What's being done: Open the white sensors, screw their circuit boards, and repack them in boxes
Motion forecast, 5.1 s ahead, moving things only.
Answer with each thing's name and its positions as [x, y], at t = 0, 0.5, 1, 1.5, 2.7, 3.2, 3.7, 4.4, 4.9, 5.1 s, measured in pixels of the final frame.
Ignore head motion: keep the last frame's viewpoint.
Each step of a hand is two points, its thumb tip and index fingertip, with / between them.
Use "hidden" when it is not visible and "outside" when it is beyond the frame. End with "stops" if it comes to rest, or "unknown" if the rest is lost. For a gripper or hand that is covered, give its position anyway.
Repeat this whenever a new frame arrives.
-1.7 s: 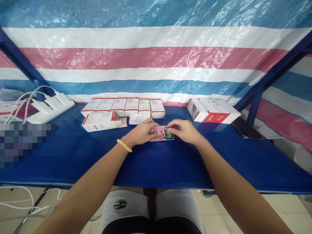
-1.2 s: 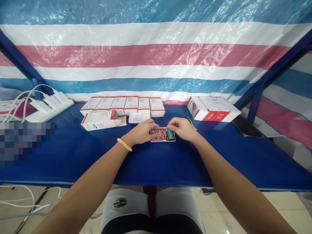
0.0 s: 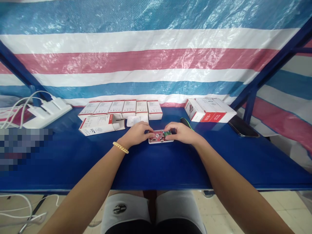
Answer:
left hand: [155, 134]/[154, 134] [138, 126]/[140, 124] [138, 124]/[139, 126] [134, 130]/[136, 130] [133, 131]/[135, 133] [134, 131]/[138, 133] [137, 134]/[139, 133] [145, 133]/[146, 135] [161, 131]/[161, 129] [162, 132]/[163, 132]
right hand: [165, 138]/[164, 134] [167, 127]/[167, 126] [167, 128]/[167, 127] [180, 126]/[186, 120] [185, 112]/[187, 114] [187, 110]/[191, 110] [187, 109]/[190, 109] [183, 113]/[194, 106] [184, 109]/[193, 110] [185, 109]/[194, 110]

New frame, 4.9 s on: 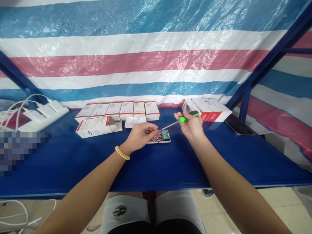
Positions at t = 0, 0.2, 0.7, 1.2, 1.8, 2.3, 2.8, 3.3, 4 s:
white sensor base with red circuit board: [158, 136] [158, 136] [158, 136] [158, 136] [158, 136] [158, 136] [171, 153] stops
green and black screwdriver: [181, 120] [181, 120] [181, 120] [178, 120] [170, 118] [182, 115] [181, 119] [174, 122] [173, 123]
left hand: [158, 132]/[158, 130] [159, 132]/[160, 132] [159, 130]/[160, 131] [155, 128]/[157, 129] [150, 128]/[152, 127] [151, 145]/[151, 131] [160, 154]/[167, 142] stops
right hand: [180, 109]/[189, 110] [181, 109]/[190, 110] [182, 110]/[190, 111] [182, 111]/[188, 111] [174, 113]/[184, 111] [186, 106]/[199, 98] [183, 108]/[198, 90] [176, 112]/[185, 95] [174, 114]/[184, 97]

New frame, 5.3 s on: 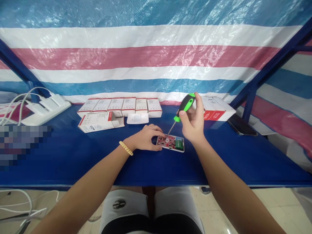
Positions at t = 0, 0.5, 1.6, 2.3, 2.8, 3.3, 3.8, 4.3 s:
green and black screwdriver: [177, 118] [182, 116] [182, 116] [177, 118] [178, 117] [175, 119] [174, 120] [169, 118]
left hand: [162, 149]/[166, 138] [164, 140]/[163, 141] [165, 139]/[161, 141] [164, 142]/[160, 143] [166, 138]/[163, 140] [165, 139]/[165, 141] stops
right hand: [179, 113]/[194, 91] [186, 112]/[206, 89] [187, 111]/[209, 89] [183, 116]/[196, 90] [184, 116]/[198, 88] [177, 119]/[188, 90] [175, 120]/[184, 90] [168, 115]/[175, 89]

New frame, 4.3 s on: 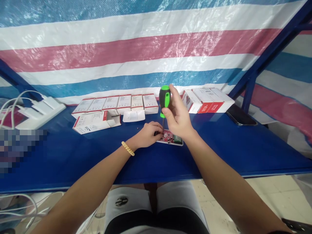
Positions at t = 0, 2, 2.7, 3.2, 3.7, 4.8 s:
left hand: [162, 134]/[163, 138] [161, 135]/[163, 138] [162, 135]/[162, 138] [161, 133]/[160, 137] [160, 134]/[160, 137] [162, 144]/[162, 134]
right hand: [162, 111]/[168, 82] [160, 112]/[174, 83] [159, 113]/[173, 83] [156, 104]/[161, 80] [159, 102]/[163, 81] [166, 101]/[176, 85]

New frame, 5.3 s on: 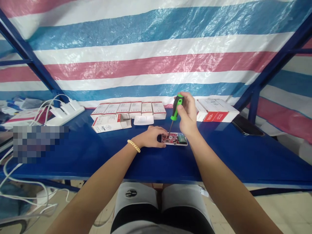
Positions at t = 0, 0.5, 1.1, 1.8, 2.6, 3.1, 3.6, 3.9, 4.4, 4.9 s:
green and black screwdriver: [174, 117] [175, 116] [173, 116] [177, 117] [170, 117] [171, 117] [173, 117] [186, 107] [187, 116] [180, 119]
left hand: [166, 146]/[169, 137] [166, 146]/[169, 137] [167, 146]/[169, 137] [167, 146]/[169, 137] [166, 146]/[169, 137] [167, 147]/[169, 139] [167, 147]/[169, 138] [165, 148]/[166, 136] [145, 127]/[147, 127] [145, 131]/[146, 132]
right hand: [178, 106]/[179, 93] [179, 105]/[180, 92] [177, 105]/[176, 92] [172, 107]/[184, 91] [175, 108]/[172, 92] [168, 112]/[171, 93] [169, 112]/[175, 94] [189, 98]/[204, 84] [193, 105]/[204, 105] [185, 107]/[196, 106]

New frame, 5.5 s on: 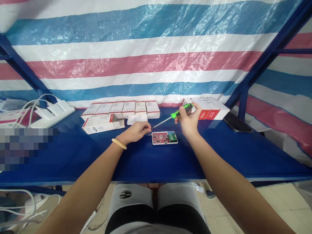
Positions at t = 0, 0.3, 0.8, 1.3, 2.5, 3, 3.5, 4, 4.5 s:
green and black screwdriver: [173, 116] [173, 116] [173, 116] [168, 117] [184, 110] [192, 104] [180, 122] [178, 127] [178, 127]
white sensor cover: [137, 119] [137, 119] [137, 119] [137, 119] [137, 119] [137, 119] [138, 119] [139, 120] [142, 111]
left hand: [151, 129]/[150, 131] [151, 129]/[151, 131] [150, 128]/[150, 131] [147, 128]/[148, 131] [142, 115]/[141, 113] [142, 117]/[141, 116] [141, 122]/[141, 119] [141, 126]/[141, 123] [141, 118]/[145, 119]
right hand: [179, 105]/[190, 105] [180, 105]/[190, 104] [178, 106]/[189, 104] [173, 112]/[186, 103] [189, 106]/[196, 106] [191, 112]/[192, 105] [179, 125]/[178, 120] [177, 129]/[173, 128] [173, 119]/[172, 115]

